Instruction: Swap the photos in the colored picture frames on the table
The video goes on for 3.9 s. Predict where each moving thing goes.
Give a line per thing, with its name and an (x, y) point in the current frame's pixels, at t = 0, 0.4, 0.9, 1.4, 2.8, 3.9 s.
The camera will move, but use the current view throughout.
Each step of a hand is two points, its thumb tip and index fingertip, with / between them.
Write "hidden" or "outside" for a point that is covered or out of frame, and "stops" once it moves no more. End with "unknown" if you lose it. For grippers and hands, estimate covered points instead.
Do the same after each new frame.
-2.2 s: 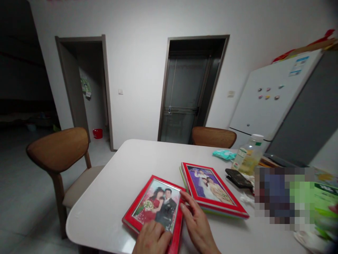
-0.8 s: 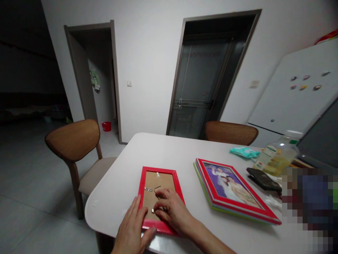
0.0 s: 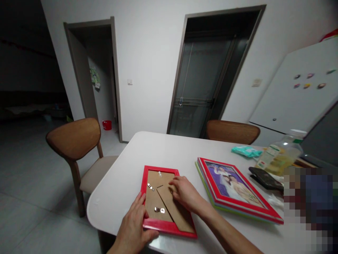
red picture frame: (166, 199) (166, 199) (165, 199) (167, 201) (173, 203) (174, 205)
brown frame backing board: (165, 198) (165, 198) (164, 198) (165, 198) (121, 198) (121, 198)
photo of couple in red dress and dark suit: hidden hidden hidden hidden (169, 195) (150, 199)
left hand: (151, 232)/(149, 223) (151, 232)/(149, 223) (151, 231)/(149, 223) (154, 235)/(151, 209) (184, 226)/(189, 201) (146, 222)/(148, 200)
right hand: (173, 190)/(167, 187) (172, 185)/(170, 187) (160, 177)/(157, 173) (170, 204)/(166, 191) (185, 191)/(188, 174) (171, 195)/(170, 181)

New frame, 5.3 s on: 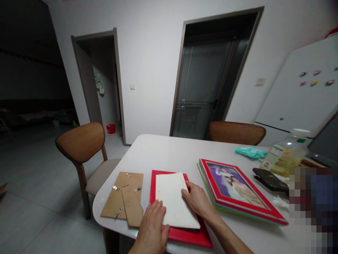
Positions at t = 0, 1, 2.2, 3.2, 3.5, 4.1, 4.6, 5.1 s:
brown frame backing board: (125, 195) (124, 196) (173, 198) (172, 197) (173, 197) (172, 198) stops
left hand: (164, 227)/(167, 210) (111, 227)/(113, 206) (168, 229)/(168, 214) (169, 237)/(168, 221) (169, 237)/(168, 220) (167, 239)/(167, 214) (166, 242)/(166, 220) (167, 242)/(166, 215)
right hand: (185, 190)/(179, 183) (127, 216)/(131, 201) (183, 215)/(178, 202) (179, 219)/(172, 212) (179, 236)/(170, 221) (164, 199)/(160, 198) (166, 182)/(164, 183) (169, 176)/(169, 178)

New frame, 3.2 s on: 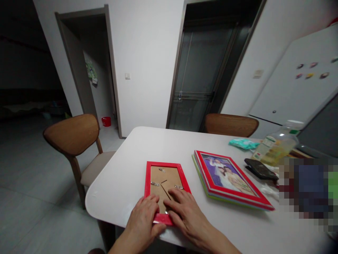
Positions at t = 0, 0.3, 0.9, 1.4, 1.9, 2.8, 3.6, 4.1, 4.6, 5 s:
red picture frame: (167, 192) (167, 191) (167, 193) (167, 192) (168, 193) (214, 171) (271, 169) (200, 149) (183, 150) (183, 150)
photo of couple in red dress and dark suit: hidden hidden hidden hidden hidden (199, 169) (251, 168) (190, 149) (175, 149) (175, 149)
stack of colored frames with purple wedding photo: (228, 177) (228, 177) (228, 177) (228, 177) (228, 177) (228, 177) (228, 177) (180, 172) (171, 152) (171, 152)
left hand: (162, 226)/(162, 211) (162, 226)/(161, 210) (160, 228)/(161, 204) (159, 231)/(160, 211) (160, 231)/(160, 205) unknown
right hand: (173, 209)/(165, 202) (172, 225)/(163, 211) (158, 190)/(154, 189) (161, 174)/(159, 175) (163, 168)/(164, 170) (196, 177)/(183, 173) (255, 175)/(244, 173) (198, 159)/(192, 157) (189, 146)/(192, 139) (183, 129)/(192, 101)

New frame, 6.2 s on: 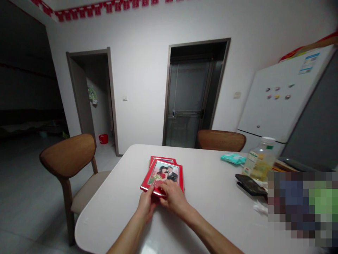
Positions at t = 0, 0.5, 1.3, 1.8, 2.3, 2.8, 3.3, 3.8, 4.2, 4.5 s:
red picture frame: (164, 176) (184, 225) (169, 228) (170, 227) (166, 225) (169, 225) (169, 226) (169, 226) (170, 228) (174, 236)
brown frame backing board: hidden (182, 223) (168, 224) (169, 223) (165, 223) (168, 222) (168, 222) (167, 223) (167, 221) (152, 211)
photo of couple in red dress and dark suit: (164, 175) hidden hidden hidden hidden hidden hidden hidden hidden (174, 202)
left hand: (156, 182)/(159, 186) outside/(196, 246) outside (151, 233)/(152, 209) (145, 229)/(149, 208) (146, 229)/(148, 208) (146, 229)/(149, 208) (147, 230)/(148, 207) (150, 228)/(147, 206) (143, 210)/(145, 206)
right hand: (162, 198)/(159, 193) (209, 203)/(193, 193) (186, 213)/(183, 203) (184, 217)/(177, 214) (153, 216)/(153, 220) (167, 240)/(156, 231) (164, 200)/(163, 199) (165, 212)/(165, 208) (173, 228)/(169, 214) (160, 222)/(157, 206)

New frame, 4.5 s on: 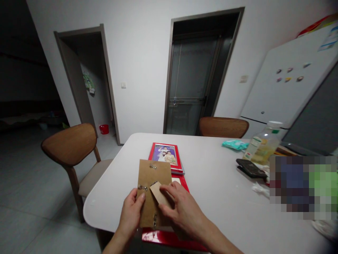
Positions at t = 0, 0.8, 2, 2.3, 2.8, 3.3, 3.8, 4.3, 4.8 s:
red picture frame: (177, 215) (178, 212) (179, 211) (180, 210) (180, 210) (182, 237) (182, 237) (179, 208) (180, 206)
brown frame backing board: (155, 194) (125, 199) stops
photo of couple in red dress and dark suit: (177, 185) (177, 209) (152, 205) (152, 205) (152, 202) (169, 191) (182, 205) (179, 208) (179, 209)
left hand: (146, 193)/(148, 189) (158, 221)/(156, 195) (132, 222)/(134, 208) (143, 233)/(150, 210) (144, 228)/(155, 210) (156, 204)/(155, 192) (173, 248)/(175, 220) (168, 251)/(168, 220) (110, 229)/(117, 209)
right hand: (163, 204)/(160, 189) (193, 199)/(192, 182) (197, 200)/(195, 189) (196, 198)/(193, 189) (192, 201)/(188, 192) (185, 190)/(178, 182) (191, 195)/(181, 184) (190, 195)/(188, 191) (125, 236)/(128, 209)

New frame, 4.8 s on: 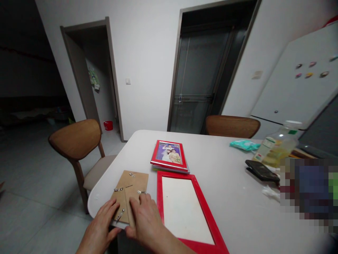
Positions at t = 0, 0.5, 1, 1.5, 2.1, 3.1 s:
red picture frame: (185, 210) (185, 210) (182, 204) (181, 203) (182, 205) (183, 209)
brown frame backing board: (130, 196) (162, 201) (182, 201) (180, 199) (180, 201) (182, 205)
left hand: (113, 223)/(120, 205) (152, 231)/(152, 208) (170, 231)/(174, 215) outside/(177, 225) outside/(172, 235) (176, 253)/(171, 237)
right hand: (128, 231)/(131, 205) (183, 227)/(170, 204) (200, 231)/(189, 211) (195, 230)/(185, 217) (193, 252)/(181, 232) (200, 211)/(193, 201)

